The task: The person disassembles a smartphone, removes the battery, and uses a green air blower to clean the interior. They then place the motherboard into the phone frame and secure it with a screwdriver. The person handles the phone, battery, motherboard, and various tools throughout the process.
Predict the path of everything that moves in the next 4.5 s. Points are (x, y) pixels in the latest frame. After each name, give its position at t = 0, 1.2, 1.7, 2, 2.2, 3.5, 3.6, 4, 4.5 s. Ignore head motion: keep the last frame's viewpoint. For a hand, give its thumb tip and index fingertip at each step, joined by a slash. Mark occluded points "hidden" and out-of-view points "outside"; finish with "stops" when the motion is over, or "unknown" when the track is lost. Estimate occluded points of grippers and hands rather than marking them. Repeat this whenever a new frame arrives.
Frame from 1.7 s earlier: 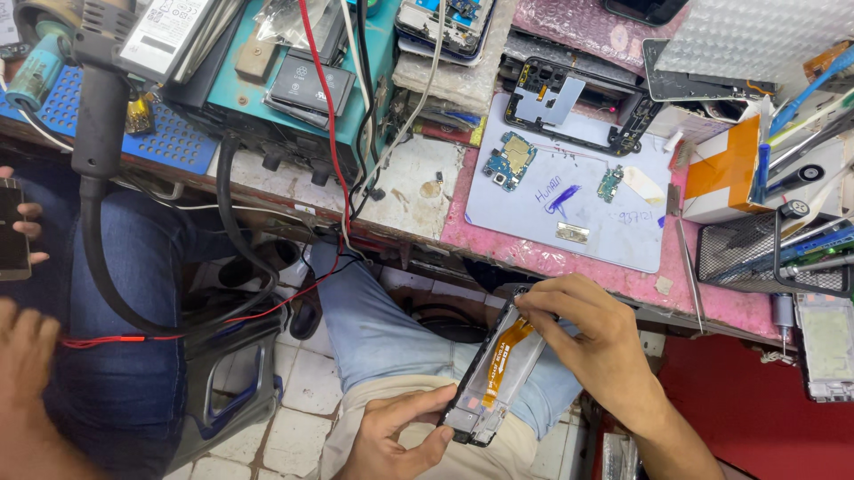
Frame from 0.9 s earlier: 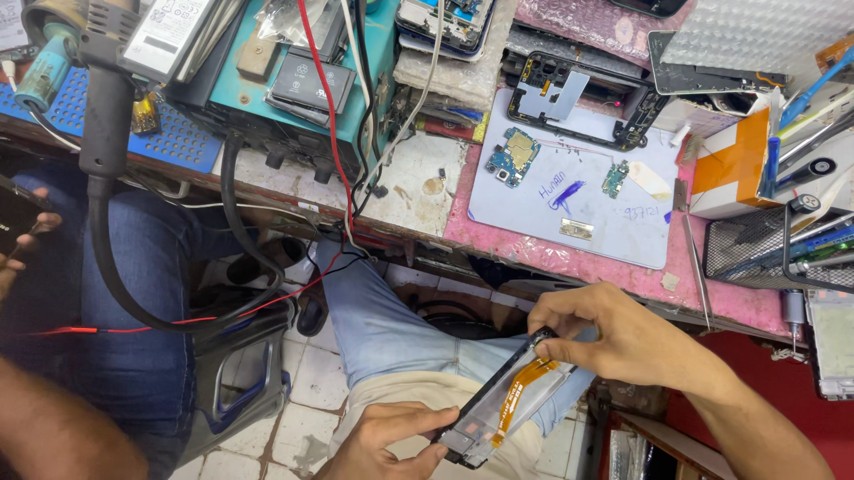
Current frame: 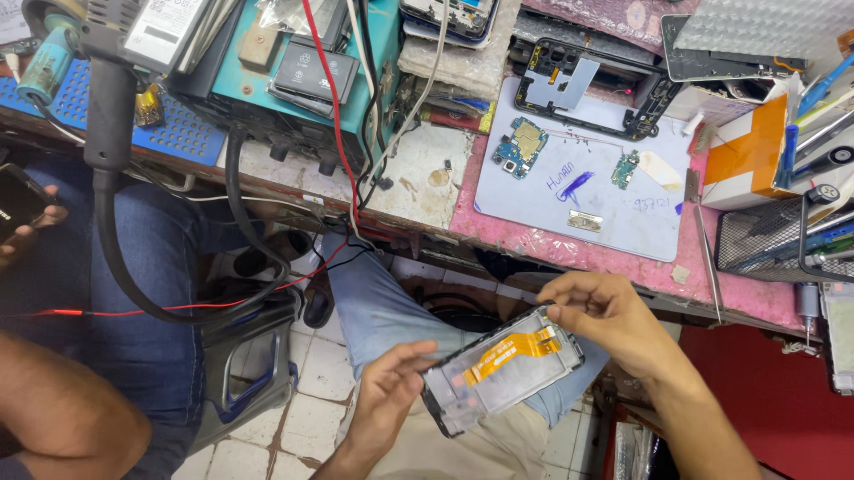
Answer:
phone frame with orange flex cable: (502, 369) (472, 355) (475, 368) (468, 360) (471, 363) (457, 366) (454, 365) (457, 360) (466, 370)
gray phone display frame without cable: (841, 339) (841, 339) (841, 339) (841, 339) (841, 339) (841, 339) (841, 339) (843, 332) outside
left hand: (417, 380)/(436, 344) (450, 357)/(469, 324) (463, 369)/(480, 335) (464, 360)/(475, 331) (467, 363)/(477, 332) (448, 357)/(459, 329) (447, 356)/(457, 328) (449, 350)/(458, 323) (456, 360)/(466, 332)
right hand: (552, 315)/(542, 303) (513, 394)/(517, 352) (511, 325)/(510, 306) (491, 322)/(489, 301) (495, 316)/(498, 301) (657, 327)/(664, 314) (723, 343)/(736, 329) outside outside

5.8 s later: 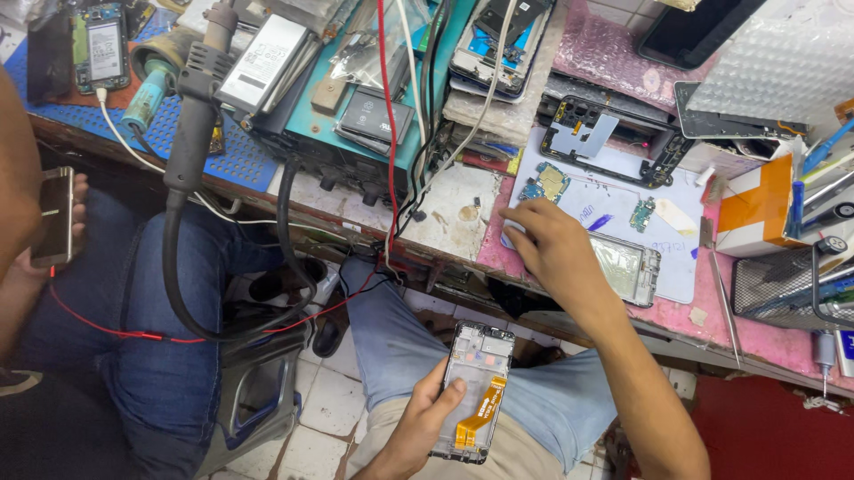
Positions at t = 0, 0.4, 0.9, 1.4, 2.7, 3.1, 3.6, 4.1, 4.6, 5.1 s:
phone frame with orange flex cable: (474, 392) (458, 381) (471, 382) (469, 382) (470, 382) (468, 381) (469, 383) (472, 384) (473, 385) (465, 385)
gray phone display frame without cable: (611, 267) (611, 267) (611, 267) (611, 267) (611, 267) (611, 267) (611, 267) (611, 267) (597, 248) (778, 333)
left hand: (463, 382)/(479, 359) (448, 372)/(462, 348) (461, 373)/(475, 350) (459, 371)/(474, 352) (463, 372)/(477, 351) (461, 371)/(475, 353) (461, 372)/(476, 353) (462, 373)/(476, 351) (463, 374)/(477, 354) (458, 372)/(467, 351)
right hand: (507, 234)/(504, 214) (481, 204)/(484, 198) (559, 252)/(541, 231) (528, 245)/(535, 231) (546, 249)/(537, 231) (545, 253)/(537, 235) (545, 250)/(539, 233) (541, 250)/(538, 231) (554, 292)/(585, 234) (694, 362)/(759, 333)

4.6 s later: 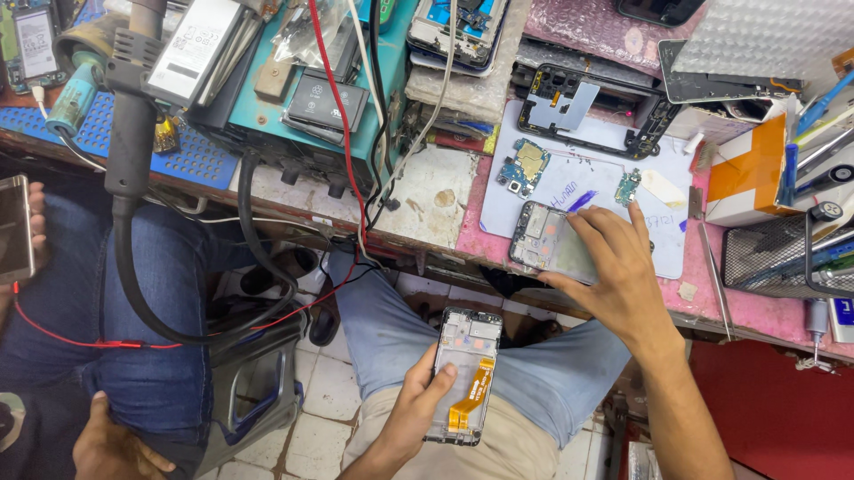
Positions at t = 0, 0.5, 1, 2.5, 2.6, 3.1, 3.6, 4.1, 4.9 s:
phone frame with orange flex cable: (464, 377) (457, 376) (473, 382) (458, 376) (454, 372) (460, 369) (467, 344) (481, 273) (515, 224)
gray phone display frame without cable: (574, 245) (745, 324) outside outside stops
blue motherboard: (523, 167) (523, 167) (523, 167) (530, 167) (529, 168) (528, 169) (706, 169) (681, 317) (699, 200)
left hand: (453, 367)/(467, 345) (449, 364)/(459, 341) (465, 372)/(475, 346) (448, 365)/(459, 338) (443, 363)/(456, 338) (449, 360)/(463, 334) (437, 329)/(464, 299) (443, 260)/(470, 232) (485, 237)/(487, 201)
right hand: (543, 280)/(572, 217) (690, 344)/(758, 311) (831, 337)/outside (526, 200)/(547, 143) (520, 199)/(541, 143) (519, 203)/(530, 146) (678, 218)/(746, 133) (669, 383)/(738, 274) (702, 251)/(737, 182)

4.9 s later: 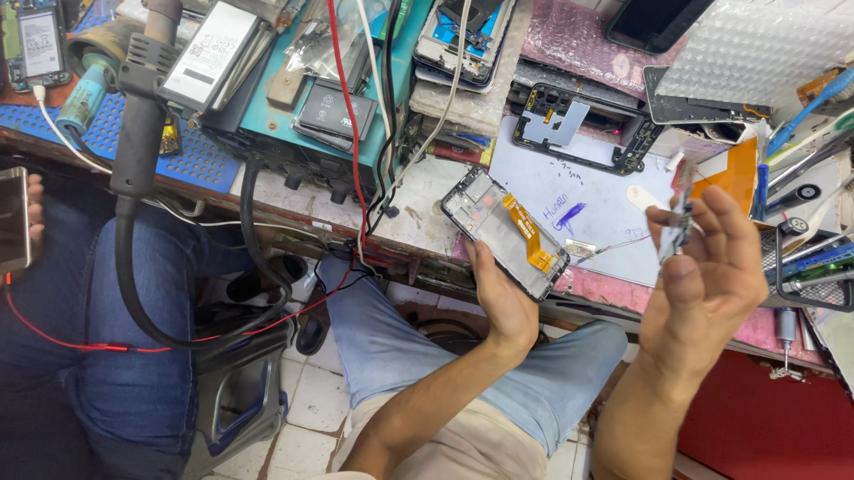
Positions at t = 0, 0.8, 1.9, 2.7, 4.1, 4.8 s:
phone frame with orange flex cable: (506, 233) (498, 238) (506, 250) (563, 252) (561, 240) (561, 240)
blue motherboard: (677, 213) (568, 194) (579, 192) (579, 192) (596, 195) (565, 207)
small green charging board: (619, 201) (619, 201) (619, 201) (619, 201) (619, 201) (630, 230)
small silver metal plate: (580, 248) hidden (671, 261) (669, 272) (669, 272) hidden
left hand: (477, 245)/(479, 211) (484, 256)/(467, 224) (492, 271)/(466, 245) (508, 286)/(488, 247) (581, 212)/(676, 163) (558, 231)/(634, 159)
right hand: (679, 260)/(710, 198) (562, 227)/(594, 169) (680, 270)/(689, 267) (599, 290)/(625, 273) (589, 290)/(616, 279) (649, 270)/(674, 217)

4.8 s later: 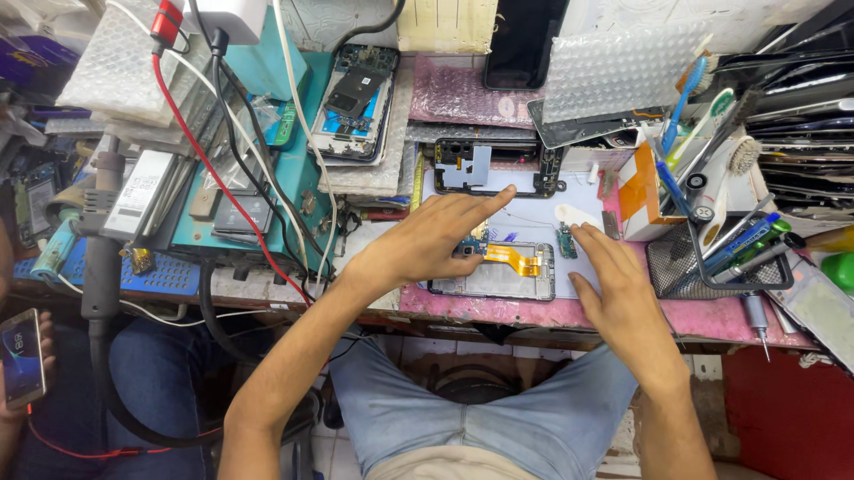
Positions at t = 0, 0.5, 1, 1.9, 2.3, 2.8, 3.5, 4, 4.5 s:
blue motherboard: (471, 241) (451, 242) (445, 258) (446, 262) (447, 266) stops
small green charging board: (566, 241) (551, 231) (550, 234) (549, 260) stops
left hand: (476, 263)/(511, 187) (459, 262)/(483, 183) (451, 278)/(474, 200) (452, 286)/(465, 209) (454, 294)/(460, 220) (465, 293)/(465, 239) stops
right hand: (573, 280)/(577, 227) (558, 257)/(550, 213) (558, 253)/(537, 212) (546, 285)/(535, 229) (543, 283)/(543, 232) (546, 284)/(545, 241) (548, 281)/(550, 261) stops

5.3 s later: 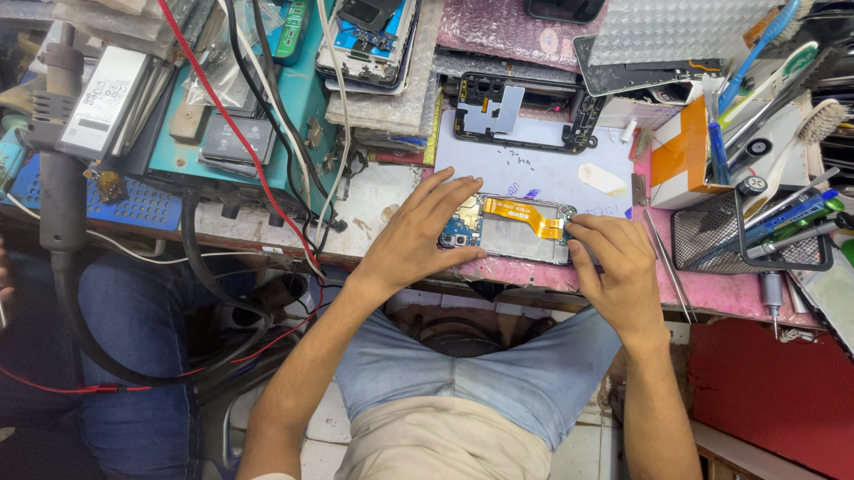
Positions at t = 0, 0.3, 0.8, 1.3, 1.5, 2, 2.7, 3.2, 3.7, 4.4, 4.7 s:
gray precision screwdriver: (771, 293) (771, 293) (771, 293) (771, 293) (771, 293) (782, 291) (604, 240) (488, 180) (579, 189) (644, 213) (640, 213)
left hand: (480, 258)/(477, 184) (479, 257)/(464, 224) (481, 255)/(462, 231) (482, 261)/(467, 230) (480, 254)/(472, 221) (479, 254)/(475, 212) (416, 197)/(427, 173) (388, 186)/(394, 172) (425, 201)/(423, 188) (466, 224)/(464, 210) (467, 224)/(464, 210)
right hand: (572, 244)/(572, 228) (591, 242)/(582, 225) (588, 246)/(572, 231) (615, 247)/(604, 228) (700, 288)/(714, 271) (771, 291)/(792, 281) (587, 246)/(646, 228) (484, 188)/(501, 166) (571, 197)/(617, 173) (638, 220)/(692, 188) (635, 219)/(688, 186)

